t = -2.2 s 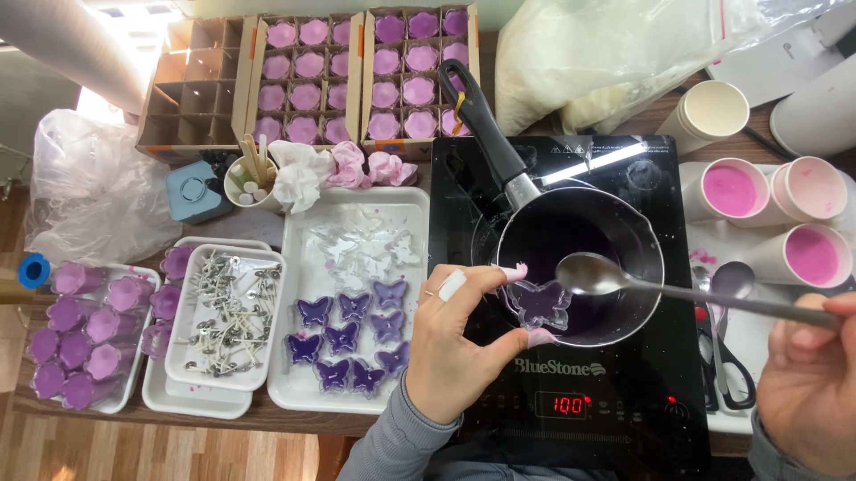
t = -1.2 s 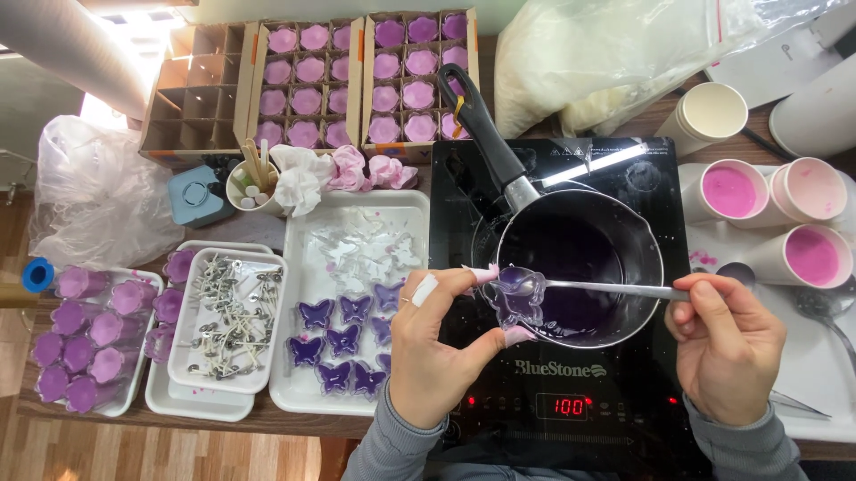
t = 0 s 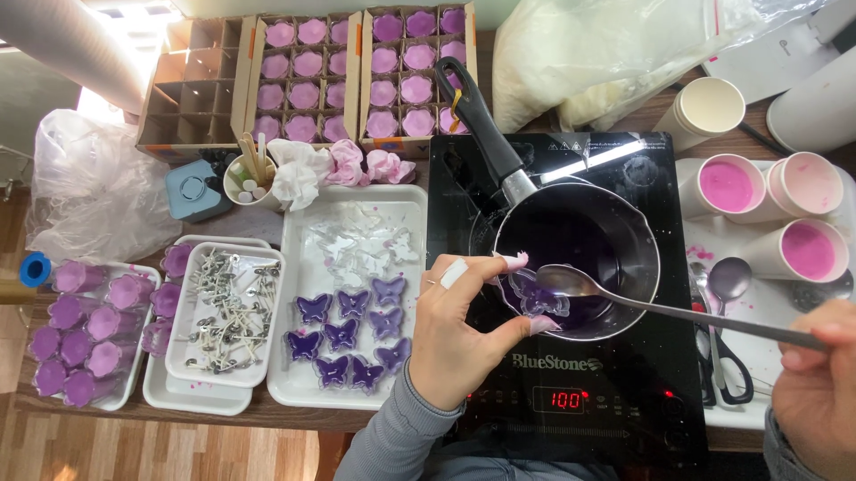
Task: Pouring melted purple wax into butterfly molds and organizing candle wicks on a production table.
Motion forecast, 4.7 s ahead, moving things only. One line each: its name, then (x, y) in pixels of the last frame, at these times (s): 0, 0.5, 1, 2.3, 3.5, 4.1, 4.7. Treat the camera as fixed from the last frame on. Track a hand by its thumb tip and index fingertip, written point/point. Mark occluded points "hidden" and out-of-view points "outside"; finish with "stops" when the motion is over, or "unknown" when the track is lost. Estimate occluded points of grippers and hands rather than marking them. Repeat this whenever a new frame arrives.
long metal spoon: (682, 314) (696, 279) (616, 268) (683, 286) (605, 272) (627, 261) (700, 256)
clear butterfly mold with purple wax: (538, 294) (541, 294) (539, 297) (537, 293) (515, 284) (515, 287) (535, 287)
left hand: (549, 327)/(520, 263) (549, 331)/(521, 266) (547, 335)/(518, 271) (551, 328)/(520, 266) (524, 320)/(488, 260) (522, 323)/(491, 260) (544, 324)/(513, 262)
right hand: (850, 347)/(818, 349) outside/(829, 319) (682, 271)/(672, 271) (842, 289)/(808, 305) (683, 266)/(670, 266) (741, 263)/(723, 271) (851, 251)/(818, 266)

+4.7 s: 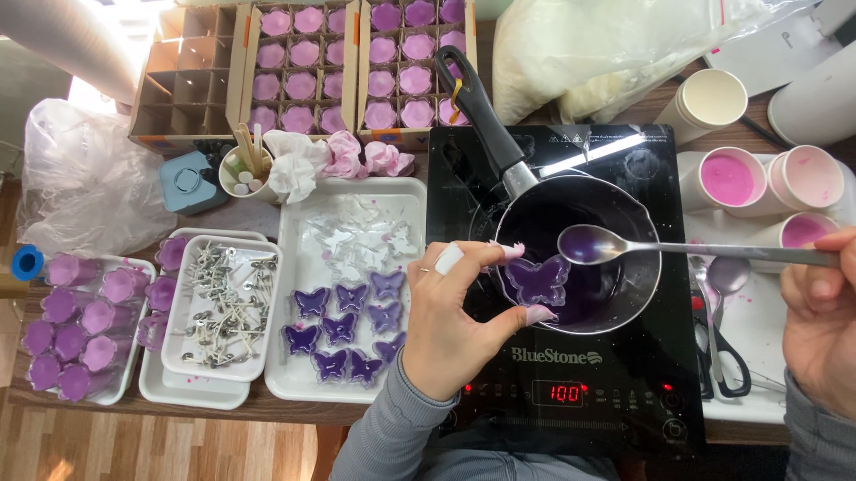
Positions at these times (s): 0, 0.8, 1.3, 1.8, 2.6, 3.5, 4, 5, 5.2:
long metal spoon: (702, 250) (683, 318) (641, 250) (606, 282) (687, 225) (683, 312) (666, 293) (627, 250) (654, 236)
left hand: (546, 317)/(515, 256) (549, 317)/(518, 254) (533, 311)/(507, 251) stops
right hand: (854, 245)/(822, 260) (838, 372)/(826, 370) (746, 253)/(730, 260) (679, 268)/(664, 267) (825, 230)/(798, 245) (835, 345)/(818, 337) unknown

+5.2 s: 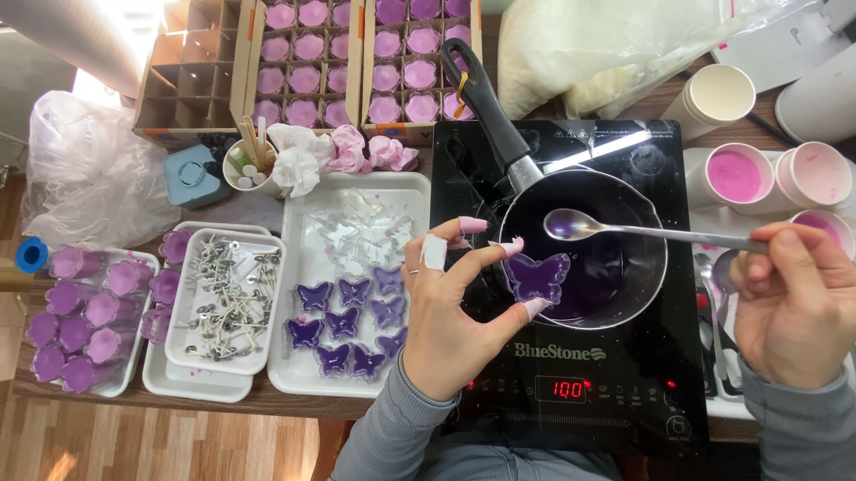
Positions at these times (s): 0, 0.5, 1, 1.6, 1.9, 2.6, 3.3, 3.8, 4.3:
long metal spoon: (662, 234) (692, 251) (678, 306) (681, 243) (619, 256) (643, 243) (682, 262) (689, 294) (634, 254)
right hand: (789, 236)/(767, 246) (840, 248)/(810, 267) (837, 340)/(812, 331) (816, 250)/(792, 261) (701, 258)/(690, 259) (765, 248)/(745, 258) (830, 266)/(802, 284) (845, 342)/(822, 342) (723, 252)/(712, 254)

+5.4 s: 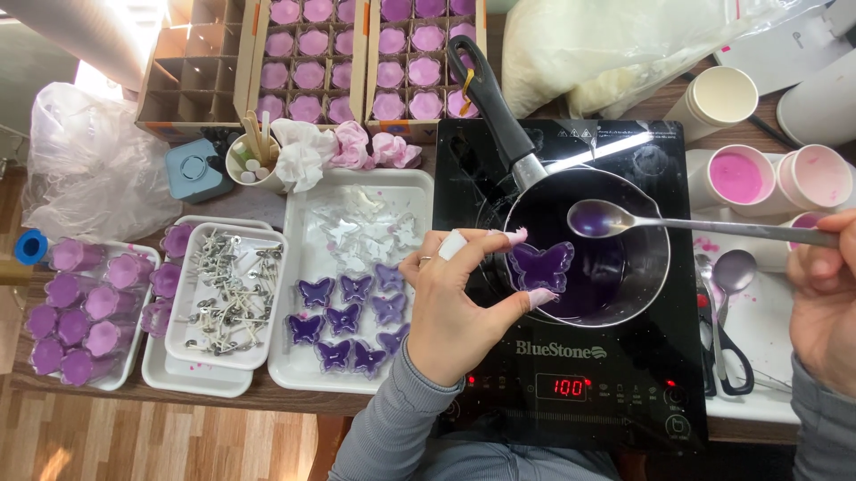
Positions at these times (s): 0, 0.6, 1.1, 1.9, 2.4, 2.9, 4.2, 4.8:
long metal spoon: (702, 226) (681, 294) (707, 239) (640, 266) (619, 272) stops
clear butterfly mold with purple wax: (540, 267) (540, 268) (543, 272) (567, 313) (606, 383) (599, 431) (398, 412) (317, 352)
left hand: (545, 302)/(520, 241) (552, 302)/(523, 240) (546, 305)/(524, 246) (566, 348)/(544, 287) (600, 419)/(581, 347) (593, 466)/(570, 390) (409, 447)/(376, 386) (332, 383)/(302, 331)
right hand: (852, 227)/(826, 246) (849, 327)/(822, 330) outside/(830, 284) (701, 296)/(705, 267) (688, 408)/(727, 313) (694, 416)/(741, 347) (426, 443)/(415, 387) (341, 383)/(331, 334)

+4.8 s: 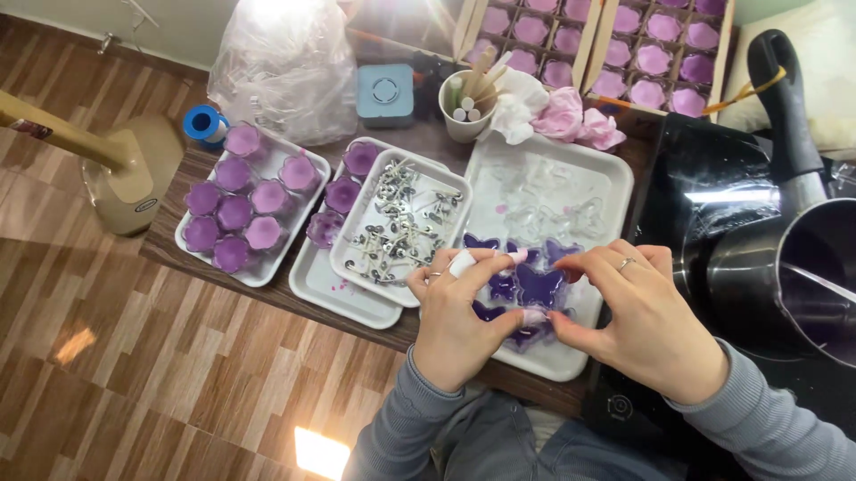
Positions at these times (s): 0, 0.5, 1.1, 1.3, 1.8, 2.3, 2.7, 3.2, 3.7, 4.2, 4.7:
clear butterfly mold with purple wax: (538, 286) (513, 218) (503, 203) (501, 203) (499, 198) (497, 205) (500, 207) (498, 208) (485, 207) stops
left hand: (537, 321)/(517, 263) (490, 259)/(464, 214) (481, 250)/(455, 210) (484, 248)/(458, 209) (479, 246)/(454, 207) (480, 247)/(454, 211) (478, 247)/(453, 211) (477, 250)/(452, 211) (460, 247)/(440, 212) (429, 247)/(415, 222) (392, 248)/(380, 228)
right hand: (554, 322)/(560, 272) (528, 258)/(537, 217) (514, 238)/(524, 204) (513, 237)/(523, 203) (511, 233)/(522, 200) (509, 238)/(523, 206) (513, 240)/(523, 211) (513, 240)/(519, 209) (518, 231)/(517, 211) (490, 222)/(484, 210) (439, 219)/(439, 211)

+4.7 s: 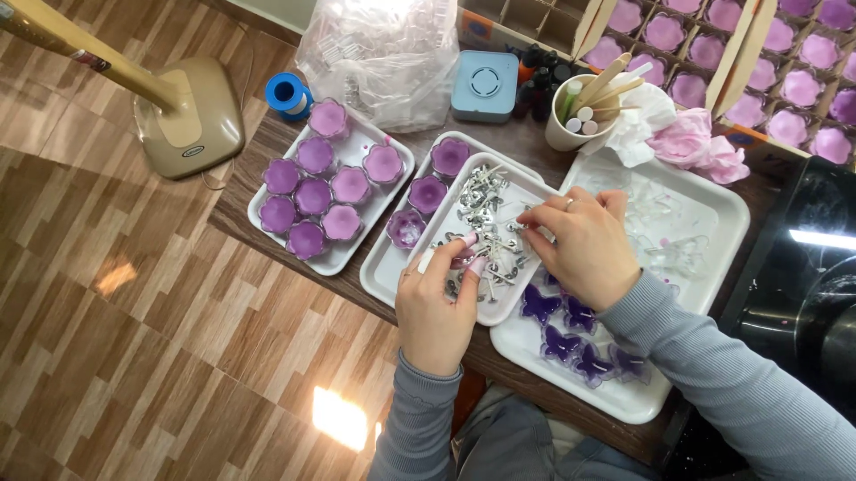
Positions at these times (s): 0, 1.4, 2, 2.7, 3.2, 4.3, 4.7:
candle wick with metal base: (518, 230) (566, 295) (562, 300) (553, 303) stops
left hand: (477, 265)/(467, 242) (557, 302)/(551, 280) (520, 289)/(506, 260) (507, 288)/(493, 258) (505, 286)/(487, 259) (488, 283)/(481, 259) (488, 277)/(486, 254)
right hand: (525, 236)/(525, 227) (583, 305)/(586, 296) (575, 309)/(581, 306) (566, 307)/(574, 306) (563, 307)/(570, 306) (565, 273)/(564, 265) (531, 254)/(535, 246)

